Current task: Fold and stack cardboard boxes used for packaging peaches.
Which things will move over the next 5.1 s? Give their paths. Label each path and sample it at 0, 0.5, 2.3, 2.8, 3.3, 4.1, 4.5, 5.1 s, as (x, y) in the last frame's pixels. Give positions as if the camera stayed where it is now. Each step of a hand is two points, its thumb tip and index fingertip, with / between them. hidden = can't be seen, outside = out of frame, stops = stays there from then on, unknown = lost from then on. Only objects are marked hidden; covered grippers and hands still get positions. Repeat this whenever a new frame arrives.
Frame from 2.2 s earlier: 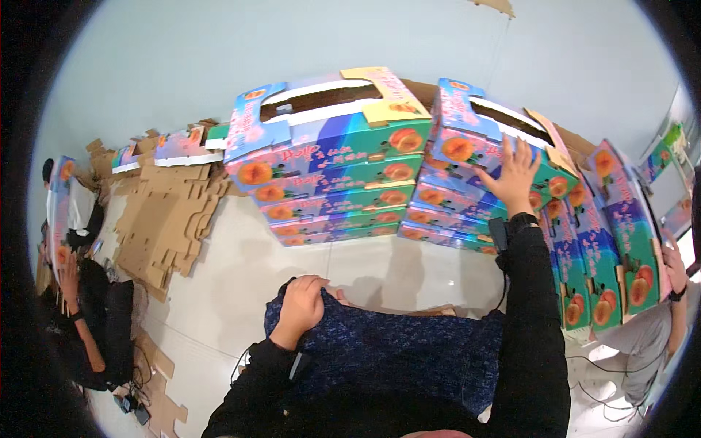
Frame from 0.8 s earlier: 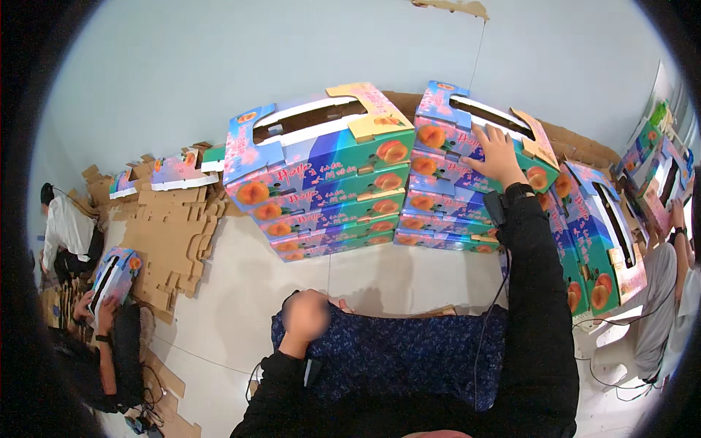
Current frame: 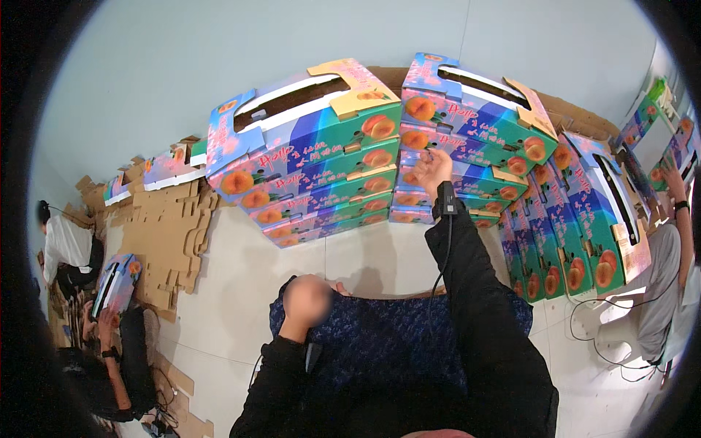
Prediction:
colorful peach cardboard box: (302, 123) (302, 123) (302, 123) (305, 121) (300, 120) (299, 145) (299, 147) (245, 200)
left hand: (325, 285)/(327, 284) (322, 286)/(323, 287) (263, 165)/(269, 173) (210, 174)/(231, 172) (208, 153)/(218, 158) (206, 202)/(214, 201) (226, 201)/(247, 200) (201, 309)/(220, 286)
right hand: (439, 147)/(436, 152) (450, 165)/(442, 168) (433, 289)/(434, 268) (429, 297)/(430, 279) (425, 301)/(425, 283) (424, 302)/(424, 280) (424, 301)/(426, 282) (432, 293)/(435, 280)

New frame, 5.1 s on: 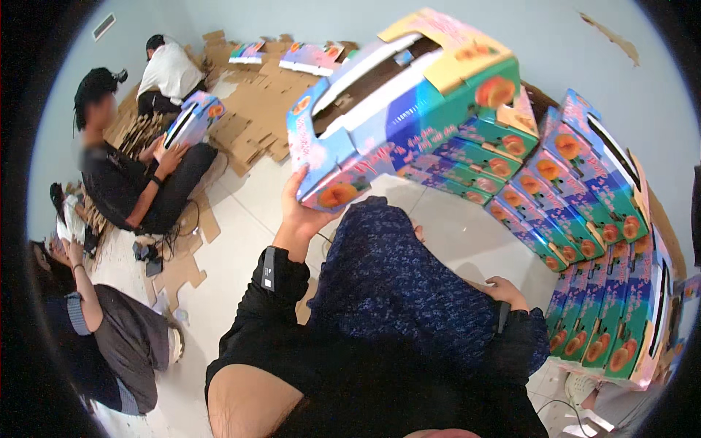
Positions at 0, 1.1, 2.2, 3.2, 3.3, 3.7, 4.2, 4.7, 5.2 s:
colorful peach cardboard box: (396, 109) (316, 186) (365, 180) stops
colorful peach cardboard box: (192, 123) (192, 123) (306, 162) (316, 161) (316, 161) (312, 161) (296, 159) (291, 195) (294, 198)
left hand: (304, 167)/(329, 161) (286, 218)/(291, 215) (323, 158)/(307, 144) (341, 103)/(317, 82) (337, 118)/(320, 97) (321, 136)/(300, 132) (322, 163)/(302, 163) (302, 170)/(276, 166) (298, 153)/(289, 139)

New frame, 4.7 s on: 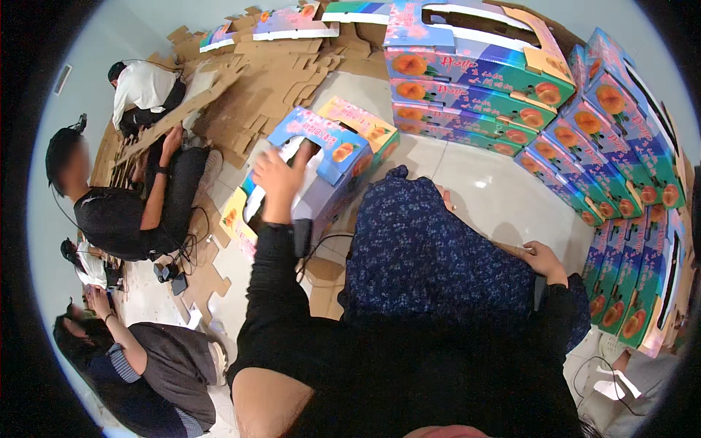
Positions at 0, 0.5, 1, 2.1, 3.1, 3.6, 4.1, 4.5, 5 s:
colorful peach cardboard box: (296, 184) (301, 180) (299, 183) (296, 191) (414, 206) (438, 197) (609, 196) (588, 193) (531, 271)
left hand: (303, 150)/(273, 153) (295, 128)/(282, 115) (367, 158)/(355, 126) (331, 226)/(301, 190) (388, 268)/(436, 269) (376, 266)/(399, 263) (406, 255)/(410, 177) (467, 265)/(479, 229) (406, 255)/(419, 229)
right hand: (520, 253)/(525, 246) (523, 255)/(527, 249) (523, 255)/(527, 250) (518, 252)/(523, 248) (501, 169)/(490, 148) (523, 256)/(521, 173) (575, 305)/(593, 258) (544, 291)/(562, 258) (603, 337)/(601, 314)

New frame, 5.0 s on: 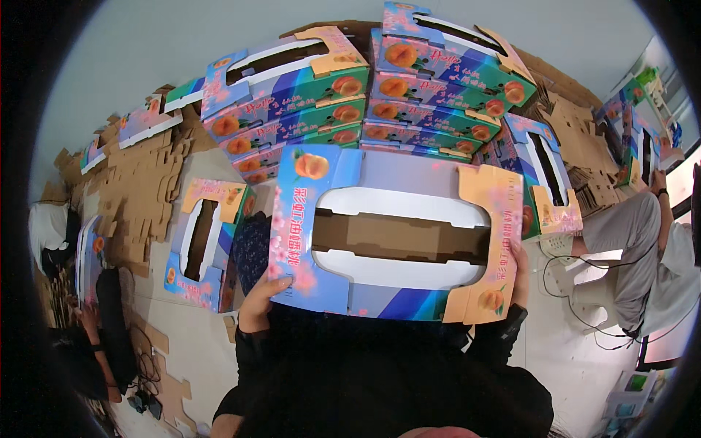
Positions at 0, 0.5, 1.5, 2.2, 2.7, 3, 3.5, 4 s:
colorful peach cardboard box: (207, 243) (207, 243) (207, 243) (207, 243) (207, 243) (207, 237) (184, 250) (205, 177)
colorful peach cardboard box: (396, 234) (523, 175) (539, 167) stops
left hand: (284, 280)/(290, 255) (296, 233)/(316, 219) (312, 245)/(324, 247) (233, 252)/(237, 251) (239, 255)/(204, 241) (241, 259)/(205, 241) (223, 258)/(186, 255) (230, 247)/(196, 222)
right hand: (519, 242)/(505, 227) (580, 273)/(579, 258) (597, 214)/(598, 212) (358, 252)/(368, 253) (383, 237)/(377, 218) (384, 237)/(380, 223) (381, 240)/(377, 226) (372, 229)/(371, 203)

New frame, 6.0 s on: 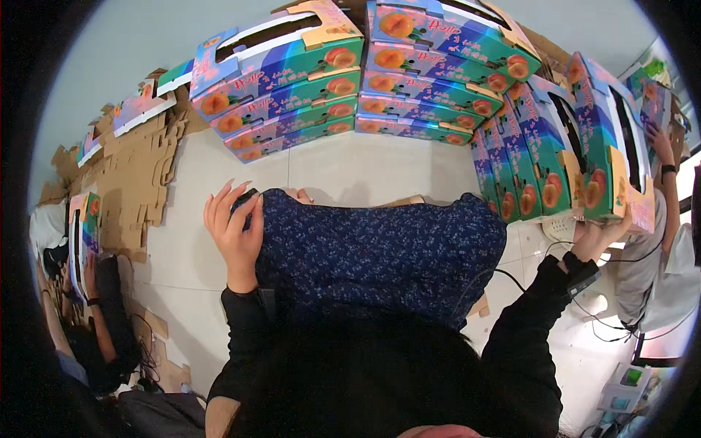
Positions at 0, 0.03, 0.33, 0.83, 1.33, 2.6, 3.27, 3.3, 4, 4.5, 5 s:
colorful peach cardboard box: (611, 142) (606, 141) (586, 134) (574, 123) stops
left hand: (256, 202)/(255, 198) (257, 202)/(255, 199) (256, 206)/(254, 205) (299, 218)/(290, 215) (335, 168)/(326, 140) (342, 173)/(337, 163) (348, 169)/(343, 156) (348, 168)/(343, 158) (344, 164)/(338, 147) (349, 171)/(345, 171) (343, 177)/(334, 139)
right hand: (628, 201)/(619, 180) (626, 200)/(617, 179) (619, 192)/(608, 175) (595, 167)/(627, 164) (381, 180)/(402, 142) (388, 177)/(418, 138) (374, 200)/(368, 177) (374, 200)/(368, 172) (373, 190)/(371, 171) (377, 178)/(391, 145) (373, 188)/(374, 156)

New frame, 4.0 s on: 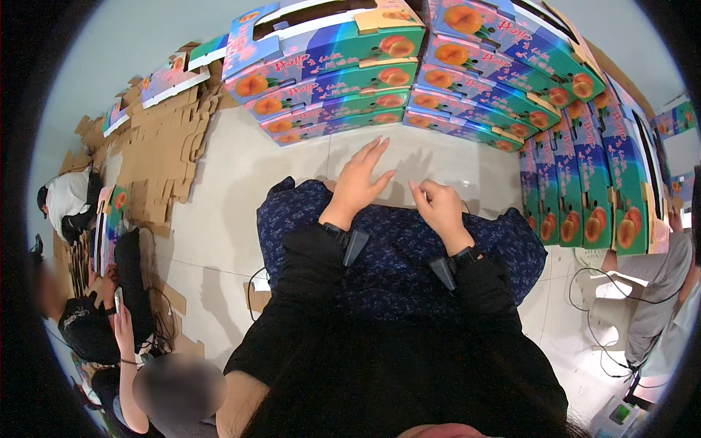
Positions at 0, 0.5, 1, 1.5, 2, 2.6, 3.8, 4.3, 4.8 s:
colorful peach cardboard box: (520, 38) (520, 38) (520, 38) (520, 38) (520, 38) (520, 38) (520, 38) (520, 38) (510, 26)
left hand: (393, 163)/(388, 143) (396, 172)/(392, 169) (389, 176)/(384, 134) (395, 168)/(382, 182) (399, 180)/(398, 161) (398, 176)/(392, 176) unknown
right hand: (418, 193)/(419, 172) (425, 182)/(445, 150) (419, 191)/(425, 158) (427, 179)/(452, 149) (414, 183)/(418, 178) (423, 186)/(440, 147) (415, 189)/(417, 178) (441, 196)/(447, 179) (550, 56)/(565, 20)

